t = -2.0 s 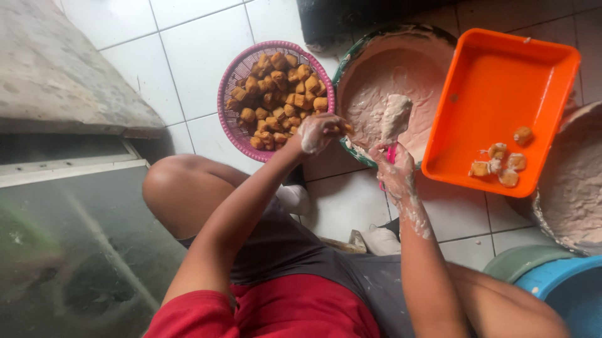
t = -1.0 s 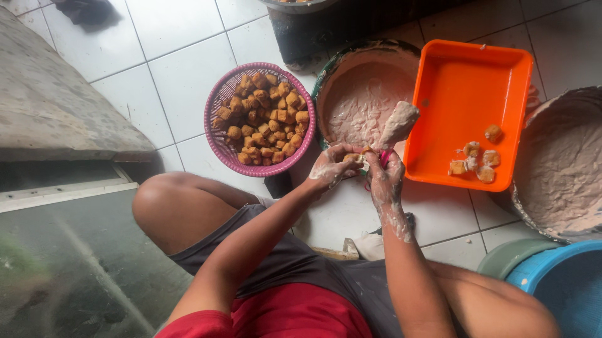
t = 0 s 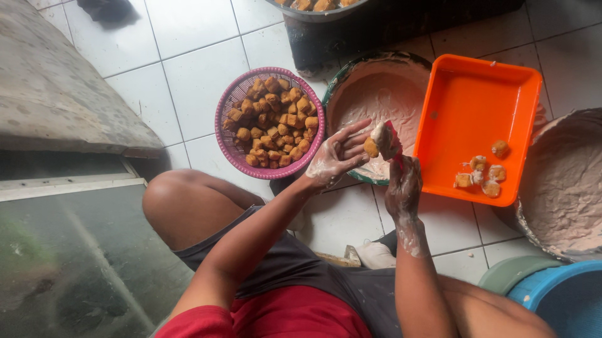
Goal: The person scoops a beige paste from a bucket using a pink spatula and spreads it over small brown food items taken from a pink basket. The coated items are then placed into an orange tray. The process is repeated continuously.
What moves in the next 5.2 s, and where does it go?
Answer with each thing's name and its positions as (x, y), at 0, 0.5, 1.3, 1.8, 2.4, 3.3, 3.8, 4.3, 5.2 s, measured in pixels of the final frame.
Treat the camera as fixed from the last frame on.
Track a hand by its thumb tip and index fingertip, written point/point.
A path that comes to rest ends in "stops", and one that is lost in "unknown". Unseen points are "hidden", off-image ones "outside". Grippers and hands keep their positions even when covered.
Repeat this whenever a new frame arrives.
pink spatula: (391, 146) (396, 142) (456, 127) (447, 135) (410, 137) (375, 176) (369, 152) (384, 132) (402, 132)
brown fried tofu cube: (373, 146) (361, 121) (361, 136) (358, 150) (364, 129) (457, 172) stops
left hand: (365, 159)/(367, 121) (364, 132)/(365, 105) (348, 136)/(353, 124) (360, 139)/(348, 134) (367, 132)/(364, 125) (468, 188)/(466, 148) (283, 128)/(281, 121) (296, 147)/(287, 141) (368, 170)/(371, 149)
right hand: (395, 161)/(393, 159) (401, 160)/(405, 159) (449, 154)/(437, 151) (443, 157)/(431, 159) (416, 157)/(404, 162) (377, 186)/(371, 187) (383, 158)/(385, 158) (388, 151)/(386, 150) (370, 155)/(378, 148)

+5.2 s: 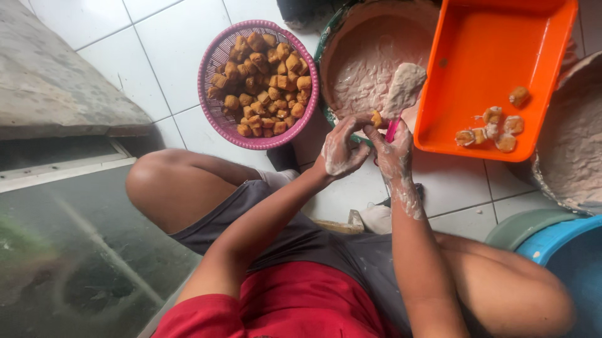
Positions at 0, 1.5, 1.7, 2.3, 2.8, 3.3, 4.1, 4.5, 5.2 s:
pink spatula: (402, 99) (399, 100) (395, 101) (378, 106) (374, 115) (366, 116) (369, 122) (349, 127) (359, 132)
brown fried tofu cube: (376, 119) (381, 94) (372, 92) (354, 78) (382, 82) (377, 70) (384, 75) (452, 130) (456, 110)
left hand: (364, 144)/(367, 120) (373, 115)/(375, 85) (374, 109)/(371, 89) (352, 84)/(356, 68) (378, 99)/(377, 75) (374, 88)/(370, 70) (383, 88)/(381, 76) (447, 135)/(452, 114) (263, 103)/(266, 97)
right hand: (366, 127)/(376, 118) (404, 121)/(398, 121) (399, 123)/(404, 120) (397, 125)/(404, 124) (388, 128)/(372, 139) (381, 132)/(366, 145) (380, 140)/(371, 147) (359, 157)/(358, 154) (378, 137)/(382, 138)

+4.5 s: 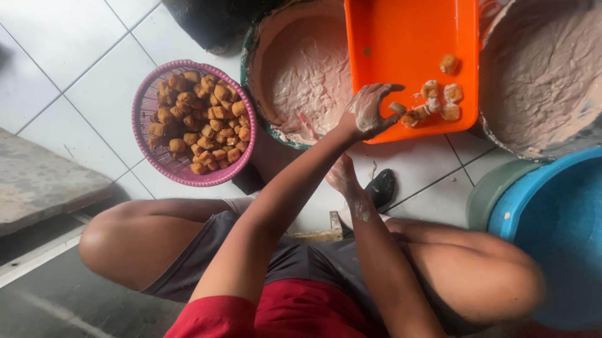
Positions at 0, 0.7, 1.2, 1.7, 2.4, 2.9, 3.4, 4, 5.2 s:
pink spatula: (308, 127) (317, 129) (318, 101) (323, 99) (327, 95) (308, 112) (315, 112) (301, 119) (329, 131)
brown fried tofu cube: (397, 109) (384, 97) stops
brown fried tofu cube: hidden hidden hidden (298, 137) (298, 130) (287, 111) (287, 114) (253, 121) (390, 117)
left hand: (395, 114)/(395, 91) (215, 126)/(216, 120) (228, 132)/(226, 128) (304, 145)/(295, 138) (298, 128)/(305, 129) (291, 118)/(289, 105) (298, 130)/(290, 104) (271, 121)/(260, 104) (197, 110)/(192, 103)
right hand: (326, 153)/(323, 150) (336, 130)/(341, 130) (329, 122)/(327, 123) (308, 131)/(314, 132) (310, 137)/(316, 126) (319, 132)/(313, 140) (321, 131)/(325, 128) (315, 136)/(314, 135) (341, 127)/(345, 129)

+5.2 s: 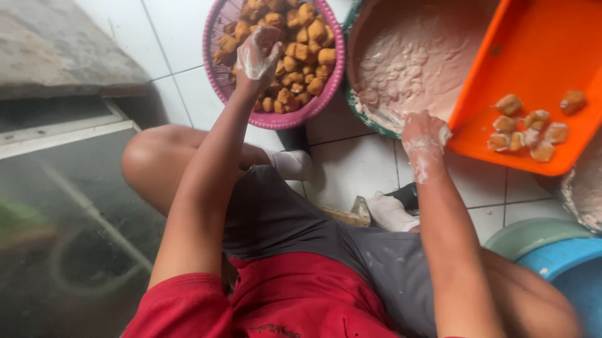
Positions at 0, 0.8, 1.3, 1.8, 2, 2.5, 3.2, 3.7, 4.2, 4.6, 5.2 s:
pink spatula: (395, 119) (419, 91) (413, 102) (440, 95) (418, 102) (424, 99) (420, 101) (420, 97) (408, 102) (513, 116) (513, 116)
brown fried tofu cube: hidden hidden (385, 125) (391, 111) (391, 78) (415, 91) (384, 62) (402, 79) (416, 70) (420, 102) (454, 129)
left hand: (279, 41)/(276, 31) (279, 95)/(278, 92) (378, 124)/(368, 126) (389, 105)/(389, 111) (387, 80)/(386, 82) (397, 116)/(404, 84) (384, 69)/(387, 48) (405, 90)/(408, 61) (410, 90)/(418, 57) (421, 112)/(422, 95) (417, 104)/(422, 90)
right hand: (412, 120)/(412, 123) (413, 117)/(412, 111) (381, 132)/(390, 120) (406, 119)/(406, 117) (421, 123)/(390, 130) (425, 124)/(412, 126) (427, 127)/(429, 125) (424, 127)/(400, 135) (411, 124)/(385, 133) (502, 141)/(469, 136) (500, 142)/(473, 143)

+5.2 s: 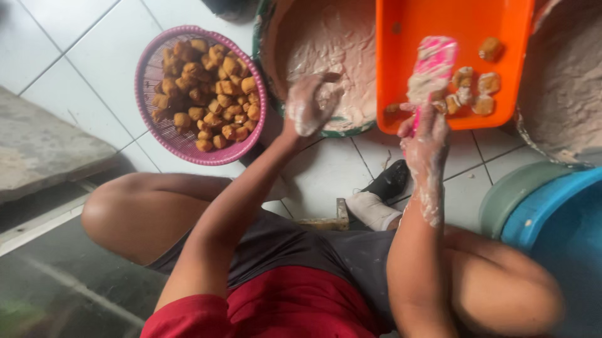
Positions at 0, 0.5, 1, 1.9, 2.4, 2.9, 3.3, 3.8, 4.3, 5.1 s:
pink spatula: (431, 73) (322, 118) (308, 108) (327, 88) (358, 83) (345, 84) (326, 90) (346, 98) (346, 100) (322, 107)
brown fried tofu cube: hidden hidden hidden (261, 102) (321, 125) (304, 107) (313, 102) (320, 92) (280, 79) (282, 107)
left hand: (339, 90)/(338, 76) (201, 93)/(195, 84) (208, 95)/(201, 87) (262, 106)/(255, 101) (321, 127)/(326, 120) (308, 101)/(310, 104) (315, 109)/(314, 87) (314, 111)/(314, 81) (283, 94)/(273, 73) (289, 114)/(272, 89)
right hand: (425, 103)/(407, 110) (336, 113)/(340, 114) (320, 122)/(317, 126) (318, 117)/(323, 121) (333, 121)/(338, 119) (341, 117)/(332, 121) (339, 120)/(323, 125) (354, 121)/(362, 116) (358, 125)/(359, 121) (345, 138)/(343, 133)

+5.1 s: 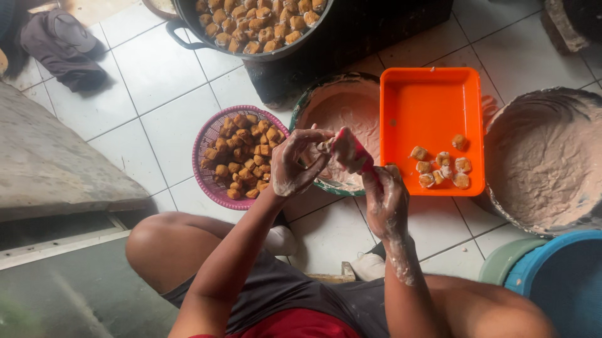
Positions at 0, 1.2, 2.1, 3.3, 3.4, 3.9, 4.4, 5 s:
pink spatula: (351, 153) (323, 178) (337, 177) (363, 147) (365, 149) (362, 147) (344, 157) (351, 155)
brown fried tofu cube: (326, 146) (408, 183) (413, 183) stops
brown fried tofu cube: hidden hidden hidden (336, 174) (338, 173) (342, 172) (326, 156) (330, 157)
left hand: (331, 152)/(324, 133) (403, 190)/(416, 171) (248, 172)/(247, 167) (338, 183)/(330, 165) (338, 177)/(333, 162) (333, 172)/(333, 173) (328, 162)/(319, 147) (331, 172)/(323, 141)
right hand: (367, 175)/(364, 174) (328, 199)/(330, 200) (343, 181)/(350, 182) (341, 175)/(345, 169) (343, 175)/(346, 168) (344, 176)/(346, 170) (352, 172)/(337, 183) (357, 173)/(362, 172)

